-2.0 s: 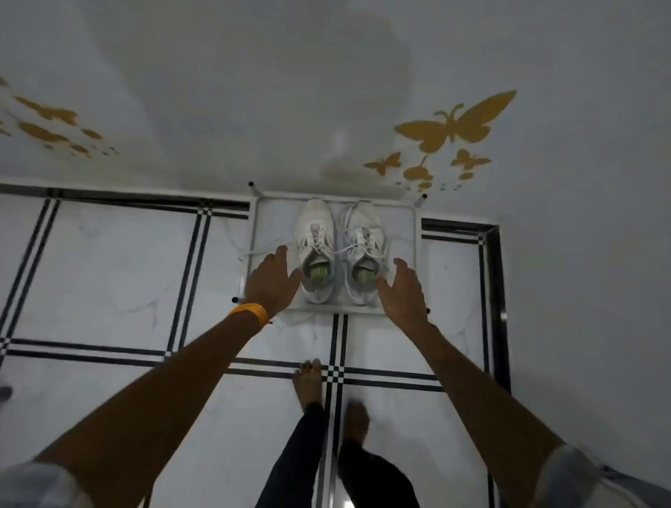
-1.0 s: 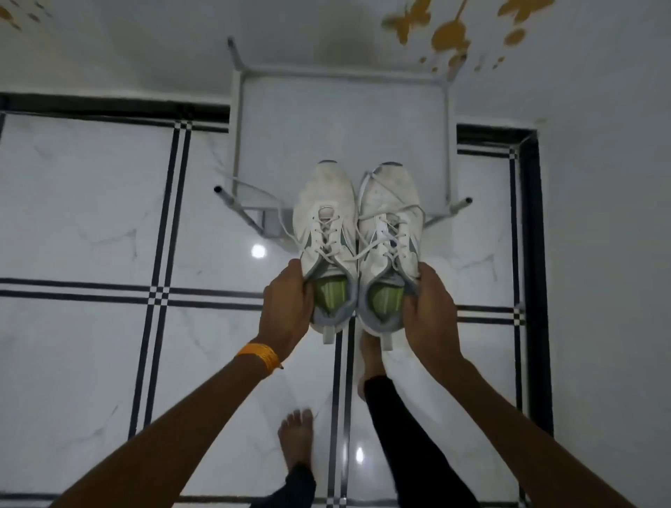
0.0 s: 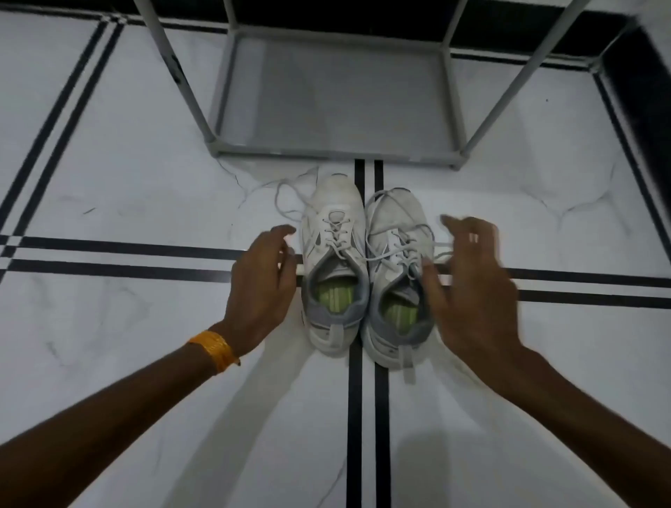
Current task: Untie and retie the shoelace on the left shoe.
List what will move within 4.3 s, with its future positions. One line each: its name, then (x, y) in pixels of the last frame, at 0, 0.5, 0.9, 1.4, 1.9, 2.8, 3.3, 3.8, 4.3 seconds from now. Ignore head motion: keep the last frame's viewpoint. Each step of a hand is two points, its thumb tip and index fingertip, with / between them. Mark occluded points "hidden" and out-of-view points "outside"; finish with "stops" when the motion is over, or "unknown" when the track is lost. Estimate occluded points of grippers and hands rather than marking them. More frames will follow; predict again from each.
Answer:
left hand: (292, 245)/(295, 229) (310, 244)/(310, 257) (331, 260)/(300, 263) (321, 206)/(284, 237) (377, 170)/(366, 202) (357, 196)/(343, 201) (337, 165)/(348, 199) (240, 228)/(239, 232) (315, 270)/(314, 255)
right hand: (418, 257)/(438, 217) (370, 249)/(363, 258) (349, 263)/(384, 269) (380, 210)/(408, 235) (346, 240)/(356, 223) (372, 171)/(366, 170) (326, 224)/(339, 219) (444, 218)/(472, 243) (352, 261)/(352, 266)

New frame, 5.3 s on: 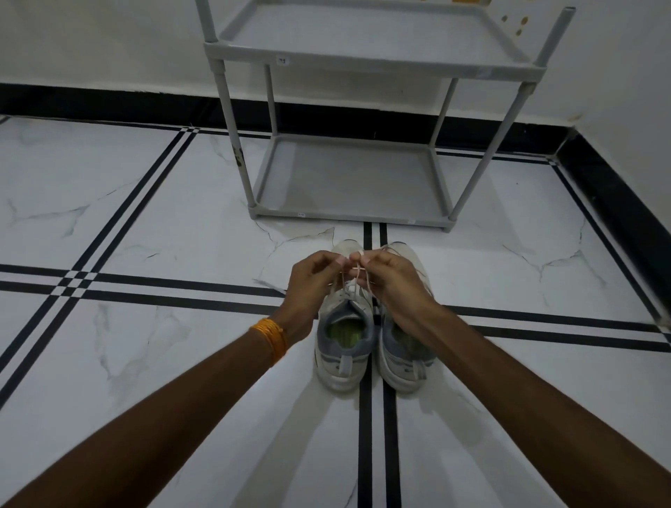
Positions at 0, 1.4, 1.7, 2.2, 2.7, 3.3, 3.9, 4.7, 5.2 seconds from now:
white and grey sneaker: (345, 312) (345, 312) (345, 312) (345, 312) (342, 312) (344, 314) (343, 319) (340, 315) (326, 306)
left hand: (342, 259)/(348, 266) (352, 278)/(353, 270) (349, 276)/(349, 281) (347, 275)/(348, 280) (304, 293)/(304, 293) (306, 293)/(304, 281) (342, 312)/(339, 293) (318, 281)/(309, 299) (309, 271)/(299, 288)
right hand: (365, 260)/(351, 260) (358, 278)/(355, 284) (358, 276)/(363, 290) (363, 291)/(364, 281) (398, 310)/(403, 313) (393, 312)/(397, 302) (372, 313)/(367, 309) (370, 311)/(365, 298) (354, 299)/(351, 304)

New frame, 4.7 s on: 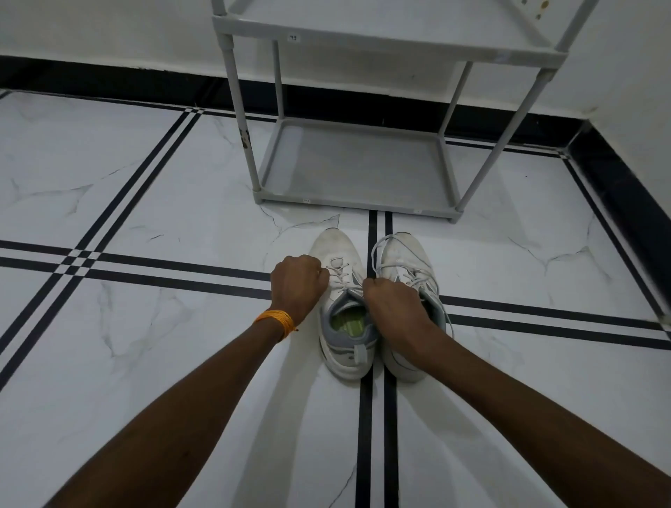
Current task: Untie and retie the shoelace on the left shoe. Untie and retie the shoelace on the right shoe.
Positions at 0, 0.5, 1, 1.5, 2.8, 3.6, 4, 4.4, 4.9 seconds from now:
white and grey sneaker: (344, 302) (329, 293) stops
left hand: (322, 268)/(312, 285) (313, 257)/(303, 274) (402, 294)/(397, 294) (411, 295)/(402, 299) (457, 288)/(432, 287) (417, 257)/(429, 260) (411, 260)/(419, 247) (425, 264)/(421, 274) (415, 239)/(417, 258)
right hand: (373, 299)/(369, 286) (358, 287)/(354, 292) (426, 297)/(430, 298) (444, 303)/(440, 311) (430, 222)/(456, 245) (442, 206)/(431, 224) (456, 197)/(451, 195) (422, 241)/(419, 242) (414, 258)/(419, 266)

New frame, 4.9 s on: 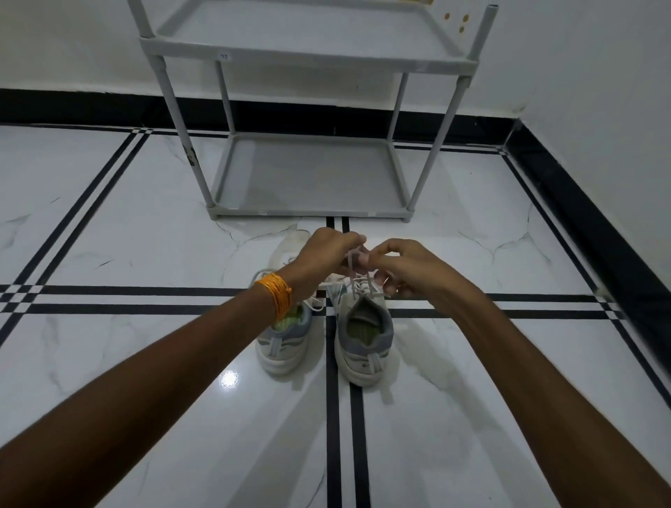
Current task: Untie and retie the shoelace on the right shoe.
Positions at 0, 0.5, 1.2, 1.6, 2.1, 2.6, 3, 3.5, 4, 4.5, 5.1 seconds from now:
left hand: (361, 239)/(366, 257) (304, 271)/(305, 270) (336, 291)/(335, 295) (331, 302)/(330, 299) (343, 280)/(330, 291) (353, 259)/(360, 259) (359, 272)/(358, 267) (361, 274)/(354, 273) (356, 276)/(359, 269) (360, 277)/(359, 291) (356, 270)/(356, 282)
right hand: (360, 257)/(367, 264) (415, 303)/(422, 298) (387, 299)/(384, 299) (395, 308)/(385, 309) (372, 293)/(375, 303) (374, 268)/(369, 260) (373, 268)/(363, 261) (363, 278)/(372, 268) (356, 289)/(359, 275) (373, 277)/(368, 261) (361, 285)/(370, 283)

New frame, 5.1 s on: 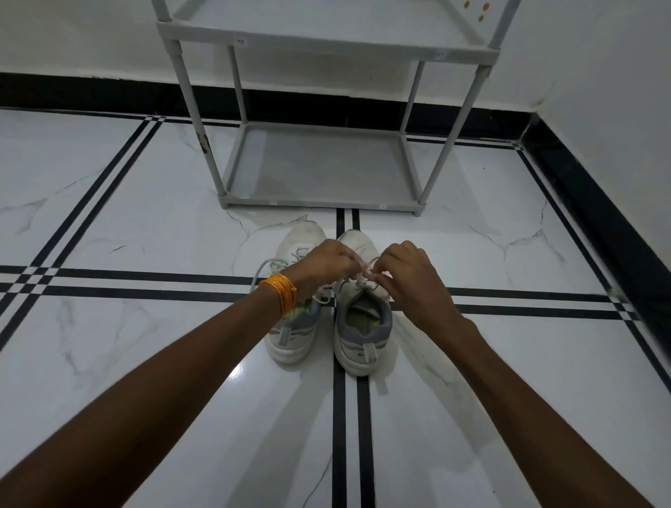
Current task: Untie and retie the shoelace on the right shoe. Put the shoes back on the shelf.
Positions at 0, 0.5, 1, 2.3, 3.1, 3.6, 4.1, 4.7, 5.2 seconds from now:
white and grey sneaker: (296, 291) (296, 291) (296, 291) (296, 291) (296, 291) (295, 290) (307, 232) outside outside
white and grey sneaker: (362, 302) (362, 302) (360, 300) (360, 302) (357, 303) (356, 303) (368, 236) outside outside
left hand: (367, 262)/(367, 274) (354, 260)/(356, 260) (325, 275)/(328, 273) (359, 277)/(349, 275) (342, 274)/(335, 276) (287, 298)/(268, 278) (282, 248)/(279, 240) outside outside
right hand: (371, 277)/(381, 275) (387, 270)/(395, 274) (417, 303)/(423, 310) (381, 283)/(383, 293) (399, 309)/(387, 305) (362, 315)/(378, 299) (394, 263)/(393, 238) outside outside

